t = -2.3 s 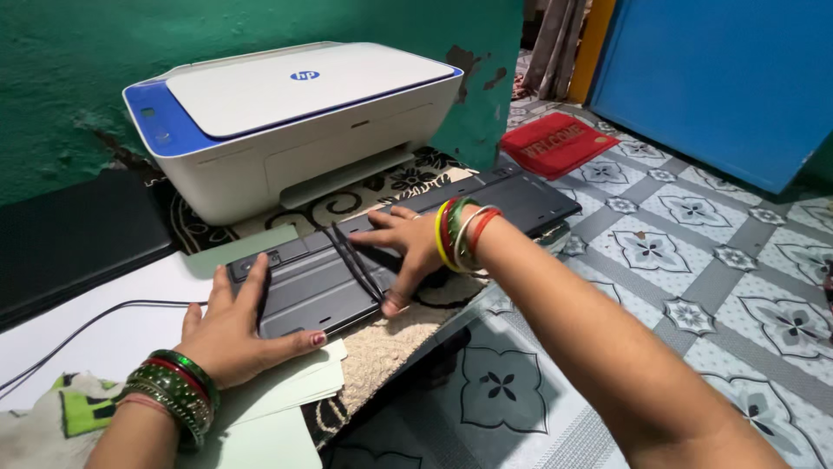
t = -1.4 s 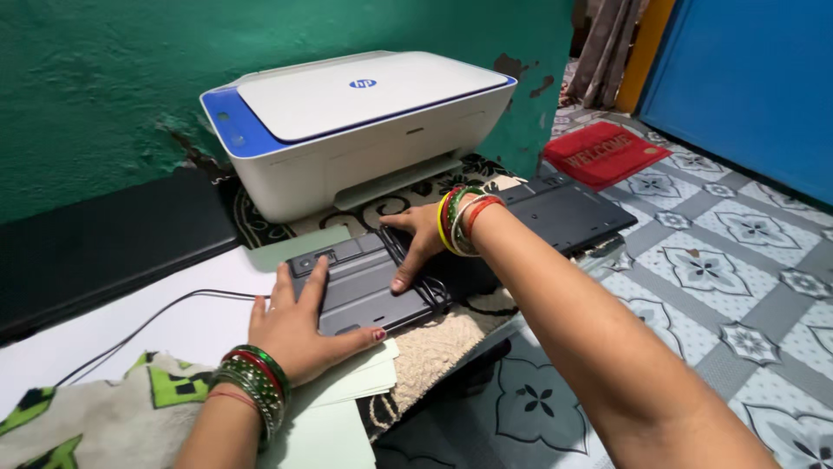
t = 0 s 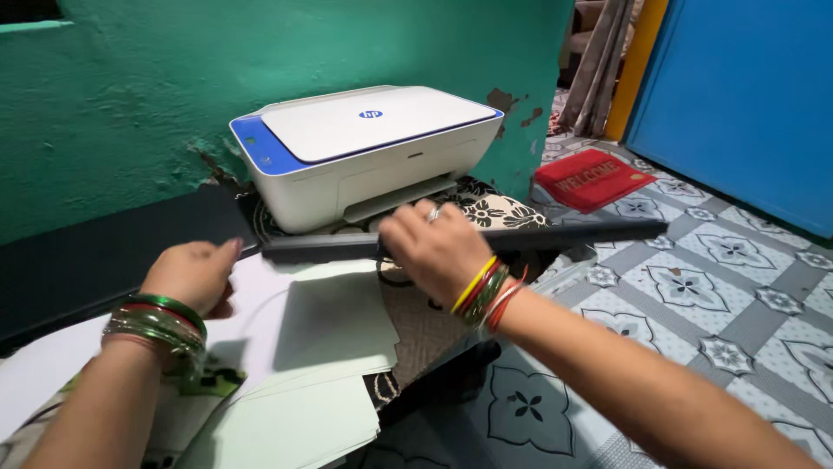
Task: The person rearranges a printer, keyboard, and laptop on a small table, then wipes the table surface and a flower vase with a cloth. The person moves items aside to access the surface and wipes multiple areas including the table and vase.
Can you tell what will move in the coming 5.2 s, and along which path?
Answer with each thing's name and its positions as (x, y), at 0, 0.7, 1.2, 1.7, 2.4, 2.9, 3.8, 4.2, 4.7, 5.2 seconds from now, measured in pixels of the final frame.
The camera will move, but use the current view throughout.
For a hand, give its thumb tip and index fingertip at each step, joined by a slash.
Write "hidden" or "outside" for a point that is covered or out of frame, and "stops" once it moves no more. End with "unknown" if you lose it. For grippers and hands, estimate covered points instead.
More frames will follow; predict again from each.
black wired keyboard: (462, 240) (427, 291) (413, 292) (413, 292) (398, 290) (408, 292) (397, 289) (380, 349) (350, 397) (375, 414)
left hand: (234, 240)/(233, 270) (318, 226)/(329, 207) (221, 160)/(225, 147) (226, 230)/(232, 222) (291, 305)/(224, 286) (383, 365)/(366, 290) (324, 324)/(338, 289) (305, 377)/(316, 331) (242, 437)/(271, 373) (265, 431)/(291, 363)
right hand: (393, 243)/(390, 232) (350, 338)/(338, 321) (273, 387)/(249, 334) (391, 184)/(390, 176) (474, 281)/(478, 237) (482, 337)/(418, 275) (476, 295)/(431, 264) (481, 318)/(432, 295) (460, 343)/(411, 321) (474, 332)/(430, 313)

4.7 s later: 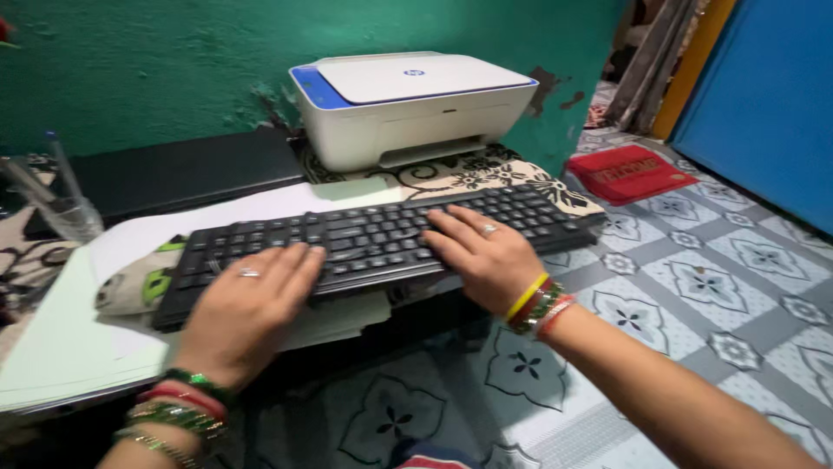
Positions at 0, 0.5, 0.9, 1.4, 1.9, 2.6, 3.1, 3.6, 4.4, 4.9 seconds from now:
black wired keyboard: (384, 245) (403, 249) (552, 296) (590, 397) (560, 419) (555, 426) (555, 439) (554, 447) (542, 467) (536, 384)
left hand: (287, 292)/(314, 249) (307, 287)/(332, 240) (458, 329)/(482, 285) (525, 443)/(565, 396) outside/(545, 423) outside/(528, 424) outside/(525, 425) (506, 463)/(501, 381) (536, 468)/(521, 430) (478, 245)/(465, 216)
right hand: (467, 258)/(430, 232) (480, 247)/(447, 224) (624, 301)/(590, 282) (671, 419)/(642, 400) (620, 460)/(596, 430) outside/(571, 440) outside/(570, 461) outside/(550, 468) outside/(552, 436) (500, 242)/(506, 206)

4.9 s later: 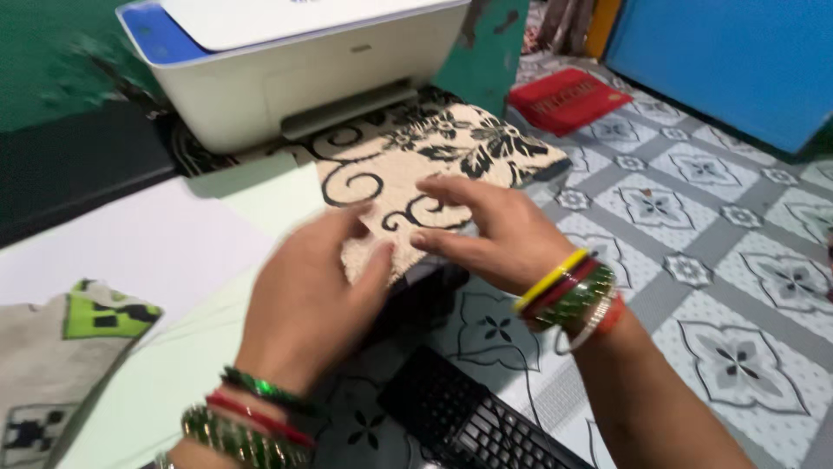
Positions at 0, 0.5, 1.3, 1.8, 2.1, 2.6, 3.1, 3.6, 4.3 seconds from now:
white and blue HP printer: (299, 59) (299, 59) (284, 52) (287, 57) (286, 68) (295, 68) (295, 74) (288, 53) (274, 73)
left hand: (387, 248)/(366, 208) (245, 125)/(157, 92) (151, 62)/(144, 61) (149, 65)/(117, 61) (98, 67)/(112, 59) (54, 92)/(120, 89) (92, 102)/(125, 104) (77, 56)/(83, 68) (258, 110)/(139, 100)
right hand: (419, 237)/(424, 183) (330, 114)/(381, 54) (435, 5)/(468, 45) (446, 15)/(450, 34) outside/(486, 21) (453, 67)/(439, 67) (447, 73)/(436, 79) (458, 22)/(418, 37) (467, 45)/(416, 54)

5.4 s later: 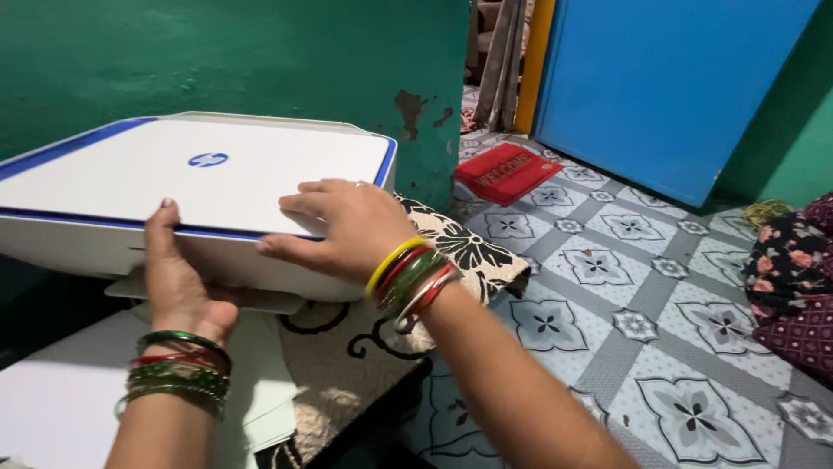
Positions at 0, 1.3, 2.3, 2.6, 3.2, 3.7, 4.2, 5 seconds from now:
white and blue HP printer: (202, 202) (193, 211) (265, 245) (263, 244) (265, 241) (253, 245) (250, 239) (249, 231)
left hand: (166, 202)/(191, 199) (151, 214)/(176, 212) (356, 244)/(373, 245) (276, 269)/(291, 275) (18, 371)/(58, 345) (18, 308)/(9, 329) (57, 282)/(13, 311) (213, 279)/(76, 233)
right hand: (267, 253)/(285, 202) (295, 221)/(312, 184) (478, 184)/(463, 171) (423, 217)/(496, 206) (296, 276)/(373, 303) (189, 319)/(248, 234) (186, 326)/(235, 237) (210, 286)/(243, 211)

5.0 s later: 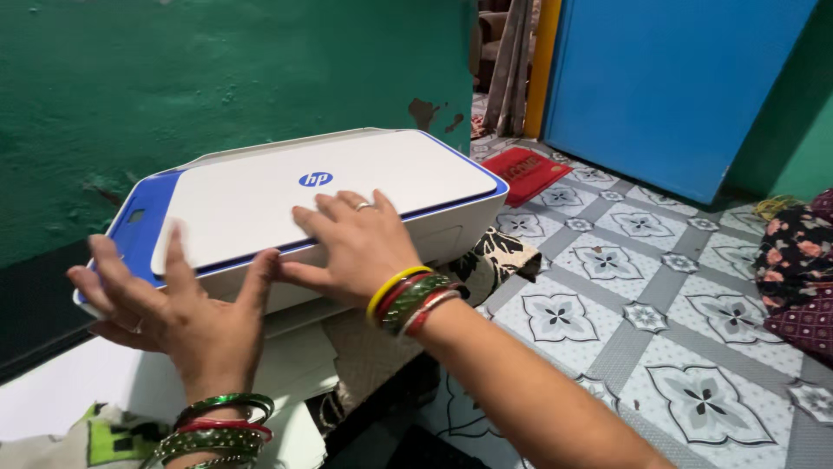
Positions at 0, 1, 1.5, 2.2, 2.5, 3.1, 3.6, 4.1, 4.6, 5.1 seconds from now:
white and blue HP printer: (303, 224) (300, 228) (307, 230) (306, 231) (317, 242) (307, 245) (302, 247) (299, 259) (300, 225) (296, 224)
left hand: (271, 267)/(161, 227) (226, 273)/(85, 248) (243, 252)/(54, 266) (264, 232)/(184, 201) (276, 226)/(213, 220) (324, 247)/(340, 261) (340, 275)/(351, 272) (348, 296)/(360, 295) (255, 253)/(274, 256) (232, 258)/(260, 276)
right hand: (277, 270)/(299, 207) (340, 206)/(371, 171) (384, 192)/(426, 158) (392, 176)/(443, 160) (401, 189)/(448, 170) (280, 209)/(292, 149) (238, 177)/(270, 163) (254, 180)/(282, 166) (285, 244)/(301, 217) (312, 247)/(331, 200)

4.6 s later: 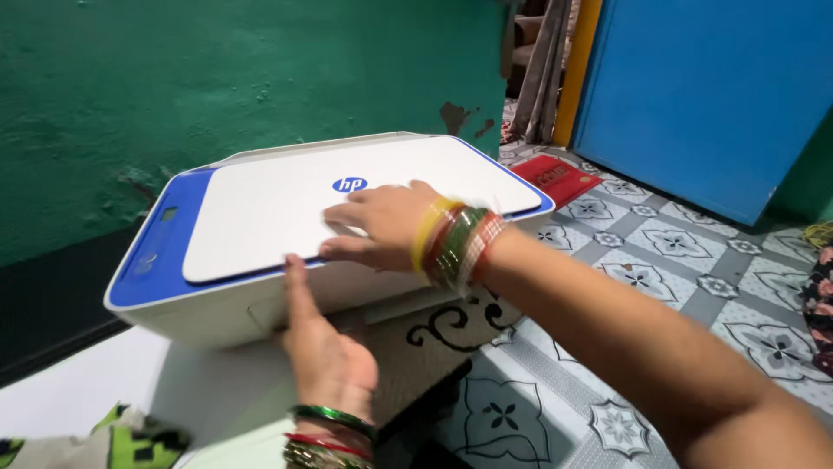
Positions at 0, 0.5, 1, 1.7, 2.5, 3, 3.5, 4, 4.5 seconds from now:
white and blue HP printer: (336, 231) (332, 229) (348, 232) (351, 248) (361, 245) (637, 229) (753, 437) outside outside
left hand: (292, 259)/(307, 260) (268, 263)/(291, 281) (196, 259)/(129, 275) (161, 280)/(175, 262) (176, 330)/(176, 300) (341, 294)/(354, 278) (528, 434)/(512, 361) outside/(500, 425) outside/(470, 456)
right hand: (322, 250)/(336, 222) (349, 255)/(369, 207) (451, 190)/(498, 150) (528, 161)/(470, 195) (569, 180)/(520, 200) outside outside outside outside

